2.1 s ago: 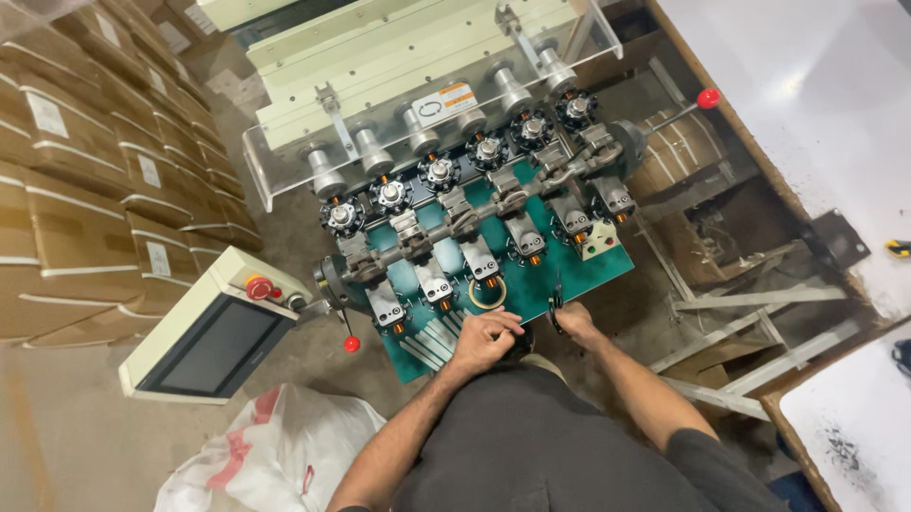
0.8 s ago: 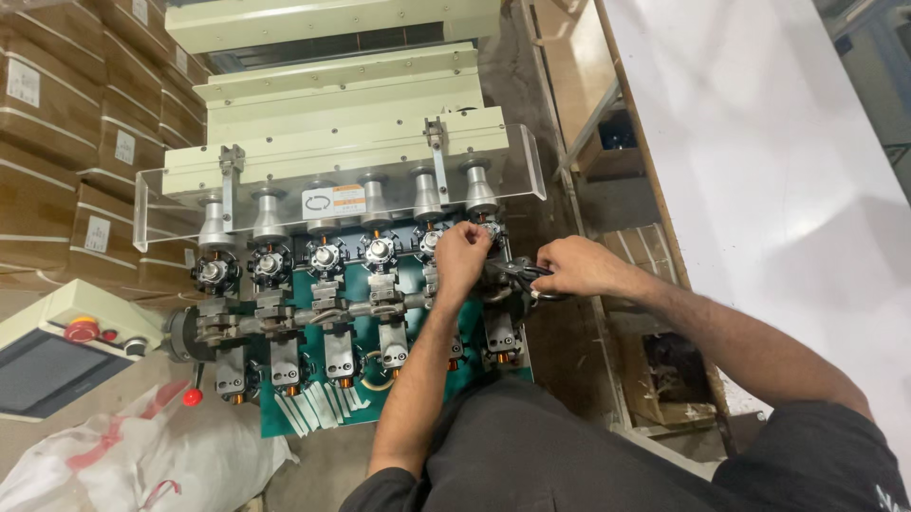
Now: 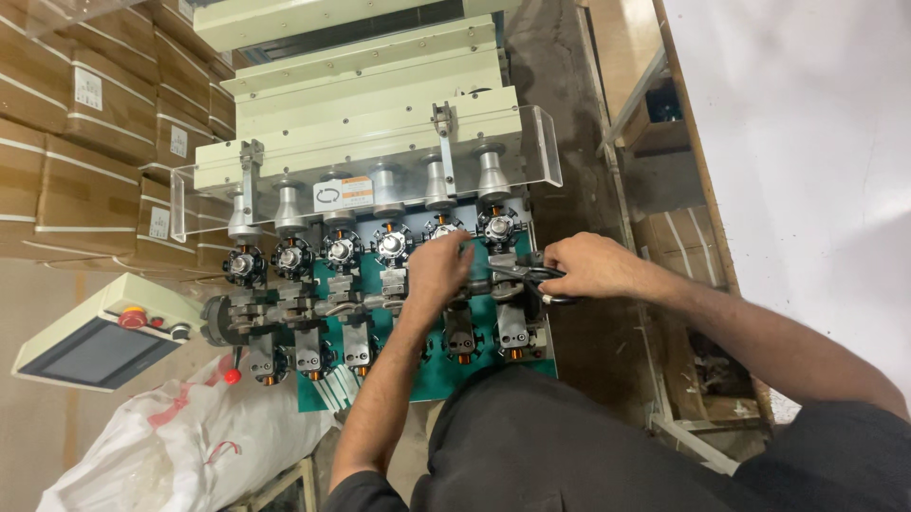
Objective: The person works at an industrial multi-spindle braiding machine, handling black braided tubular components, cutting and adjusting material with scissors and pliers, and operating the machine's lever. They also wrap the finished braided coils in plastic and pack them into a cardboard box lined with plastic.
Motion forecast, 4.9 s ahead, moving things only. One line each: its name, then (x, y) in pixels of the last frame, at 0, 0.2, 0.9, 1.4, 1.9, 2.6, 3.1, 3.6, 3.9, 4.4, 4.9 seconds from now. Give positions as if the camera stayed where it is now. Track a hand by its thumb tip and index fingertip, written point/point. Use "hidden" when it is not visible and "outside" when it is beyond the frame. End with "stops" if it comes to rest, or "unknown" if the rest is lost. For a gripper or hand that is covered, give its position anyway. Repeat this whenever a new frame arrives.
black-handled scissors: (534, 277) (495, 274) (502, 293) (496, 290) (418, 283) (476, 320) (476, 348) (494, 360) (492, 359) (496, 364) (444, 334)
left hand: (471, 250)/(466, 241) (446, 243)/(436, 247) (422, 249)/(423, 244) (401, 256)/(393, 254) (381, 255)/(379, 256) (378, 272)/(381, 264) (469, 254)/(460, 247) (492, 238)/(483, 228) (491, 253)/(490, 245) (482, 262)/(487, 249) (300, 281)/(298, 274)
right hand: (542, 291)/(555, 273) (511, 290)/(524, 266) (511, 308)/(525, 293) (502, 303)/(515, 290) (429, 297)/(447, 281) (486, 337)/(495, 325) (490, 365)/(499, 352) (507, 375)/(515, 363) (506, 374)/(514, 365) (507, 378)/(514, 368) (462, 353)/(456, 339)

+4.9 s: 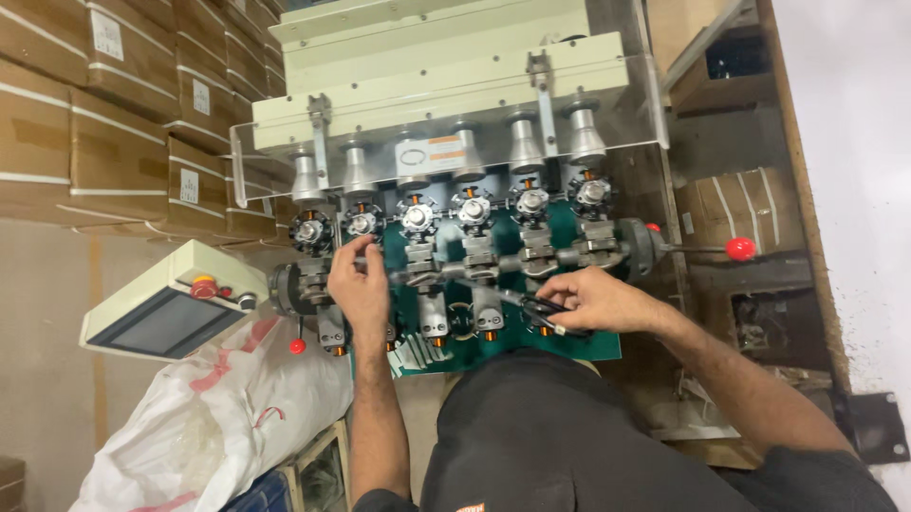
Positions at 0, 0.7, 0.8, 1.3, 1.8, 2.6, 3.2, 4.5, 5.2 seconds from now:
black-handled scissors: (530, 303) (444, 268) (448, 268) (475, 271) (396, 266) (405, 278) (330, 283) (562, 351) (519, 327)
left hand: (372, 248)/(369, 240) (434, 210)/(436, 207) (426, 205)/(428, 200) (407, 250)/(414, 239) (377, 236)/(376, 236) (350, 253)/(356, 244) (329, 222)/(330, 218) (329, 300)/(334, 289) (312, 321)/(320, 312)
right hand: (553, 323)/(541, 308) (472, 284)/(487, 268) (478, 287)/(495, 271) (501, 287)/(509, 266) (426, 282)/(444, 261) (433, 291)/(447, 273) (360, 299)/(375, 277) (564, 360)/(577, 352) (474, 363)/(474, 363)

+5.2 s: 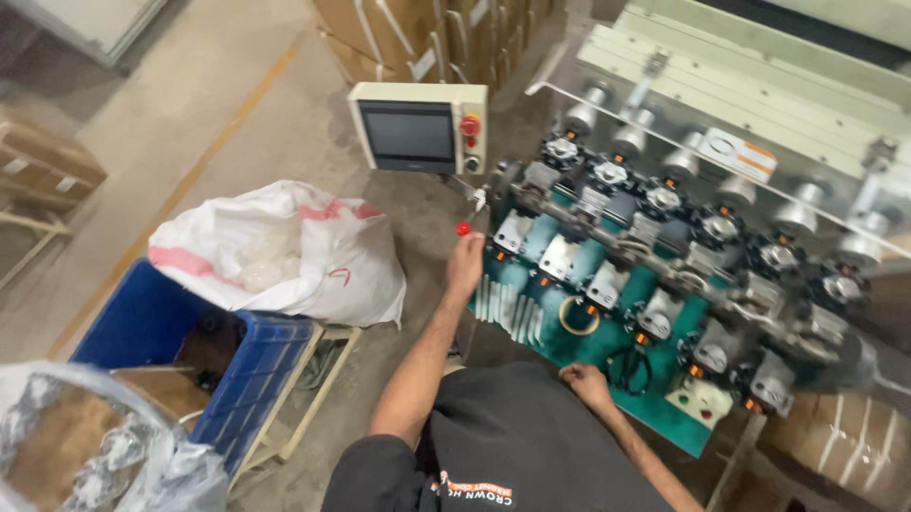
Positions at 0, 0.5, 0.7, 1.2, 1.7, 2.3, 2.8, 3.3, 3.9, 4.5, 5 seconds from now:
black stator with copper coil: (505, 245) (514, 248) (515, 251) (527, 329) (532, 330) (530, 318) (536, 306) (480, 333) (517, 330) (568, 322) (544, 337)
white tape strip: hidden hidden hidden hidden hidden hidden hidden (540, 346) (534, 321) (579, 323) hidden
left hand: (479, 228)/(481, 228) (515, 211)/(529, 221) (517, 211)/(528, 221) (525, 340)/(539, 316) (533, 301)/(544, 317) (531, 288)/(544, 308) (545, 301)/(548, 289) (489, 330)/(490, 330) (520, 342)/(530, 313) (567, 340)/(582, 310) (501, 325)/(499, 320)
right hand: (558, 366)/(556, 367) (536, 248)/(515, 249) (539, 247)/(509, 253) (540, 308)/(533, 335) (553, 316)/(554, 309) (558, 324)/(554, 314) (544, 343)/(546, 341) (542, 352)/(536, 359) (545, 337)/(549, 349) (587, 342)/(599, 330) (549, 336)/(552, 346)

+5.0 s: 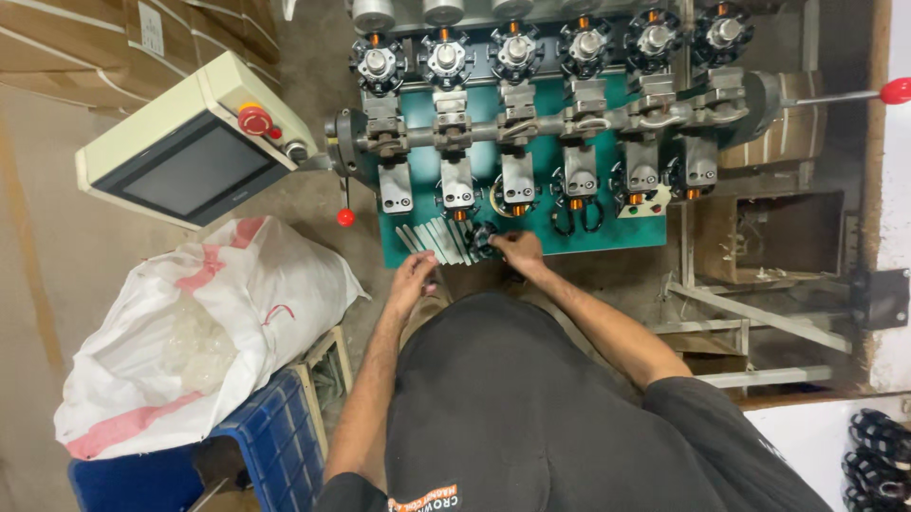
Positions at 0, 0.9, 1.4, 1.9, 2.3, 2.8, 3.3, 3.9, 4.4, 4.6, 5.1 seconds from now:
black stator with copper coil: (458, 202) (464, 222) (458, 249) (481, 258) (446, 237) (412, 285) (428, 273) (469, 274) (488, 216) stops
white tape strip: hidden hidden hidden hidden hidden (477, 244) (453, 257) (478, 271) hidden hidden hidden
left hand: (439, 258)/(435, 250) (471, 217)/(459, 207) (448, 225)/(463, 226) (458, 227)/(479, 233) (450, 224)/(446, 213) (422, 276)/(422, 273) (444, 273)/(427, 250) (469, 289)/(467, 223) (445, 268)/(444, 263) (439, 269)/(440, 265) (494, 181)/(508, 181)
right hand: (487, 235)/(494, 240) (459, 206)/(464, 233) (496, 245)/(490, 239) (487, 229)/(481, 221) (480, 270)/(484, 265) (476, 246)/(476, 254) (473, 265)/(484, 269) (496, 288)/(491, 262) (499, 233)/(502, 239) (498, 212)/(499, 209) (543, 192)/(520, 201)

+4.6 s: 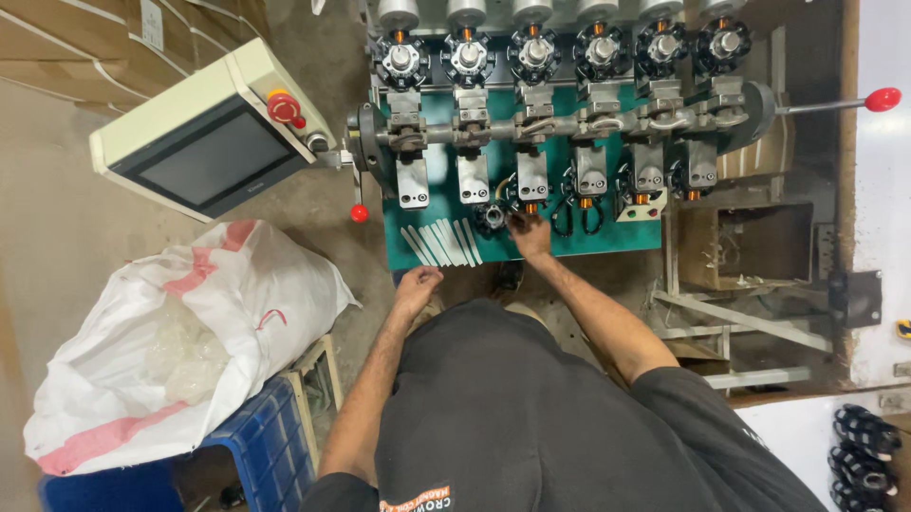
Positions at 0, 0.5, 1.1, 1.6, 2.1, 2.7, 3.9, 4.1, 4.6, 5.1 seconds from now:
black stator with copper coil: (492, 225) (492, 225) (492, 225) (492, 225) (492, 225) (492, 225) (492, 225) (492, 225) (506, 230) (631, 329)
black stator with copper coil: (492, 215) (492, 215) (492, 215) (492, 215) (492, 215) (492, 215) (492, 215) (492, 215) (509, 222) (642, 324)
black stator with copper coil: (531, 196) (536, 203) (511, 240) (506, 255) (486, 235) (422, 274) (518, 246) (504, 279) (510, 212) (656, 318)
white tape strip: hidden hidden hidden hidden hidden (471, 243) (504, 249) hidden hidden hidden
left hand: (444, 269)/(444, 266) (504, 182)/(515, 183) (505, 243)/(498, 222) (491, 239)/(487, 230) (473, 223)/(472, 213) (421, 271)/(423, 267) (499, 265)/(500, 218) (495, 276)/(494, 263) (510, 214)/(498, 190) (518, 232)/(513, 215)
right hand: (504, 213)/(504, 211) (552, 192)/(527, 202) (505, 212)/(497, 221) (506, 228)/(501, 221) (498, 255)/(492, 244) (467, 251)/(467, 258) (522, 266)/(520, 243) (505, 275)/(507, 275) (506, 211)/(500, 219) (645, 318)/(626, 310)

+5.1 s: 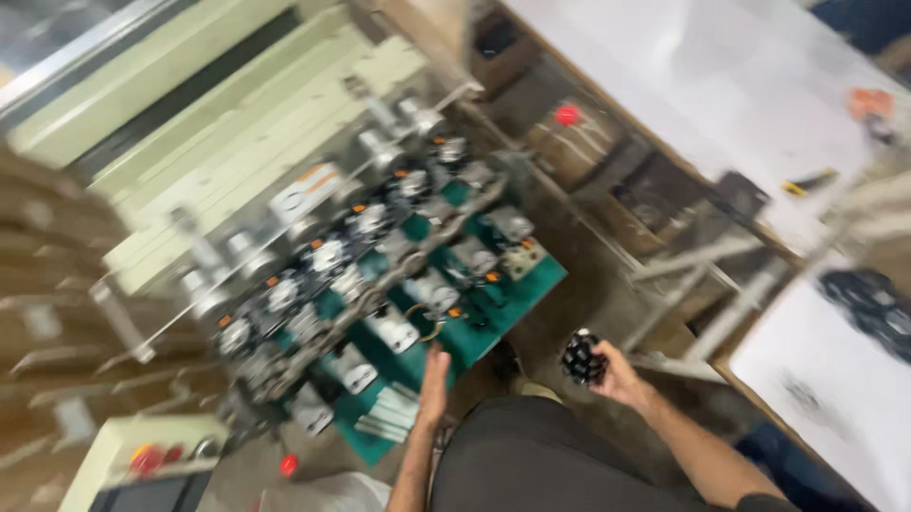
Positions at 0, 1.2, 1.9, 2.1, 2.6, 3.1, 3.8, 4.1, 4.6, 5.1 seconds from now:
black stator with copper coil: (444, 303) (452, 309) (465, 360) (417, 362) (415, 387) (380, 378) (363, 444) (351, 430) (368, 415) (409, 389)
white tape strip: hidden hidden hidden hidden hidden hidden (377, 416) (388, 398) (398, 396) hidden
left hand: (441, 355)/(434, 339) (408, 294)/(429, 288) (464, 361)/(455, 336) (416, 347)/(422, 343) (393, 366)/(419, 359) (389, 368)/(384, 360) (398, 444)/(371, 427) (384, 415)/(372, 398) (404, 416)/(372, 376) (402, 373)/(403, 369)
right hand: (591, 344)/(575, 346) (460, 297)/(451, 309) (443, 335)/(457, 349) (453, 343)/(450, 341) (433, 359)/(426, 356) (421, 387)/(422, 383) (394, 404)/(403, 407) (409, 392)/(417, 392) (418, 400)/(395, 385) (410, 363)/(413, 370)

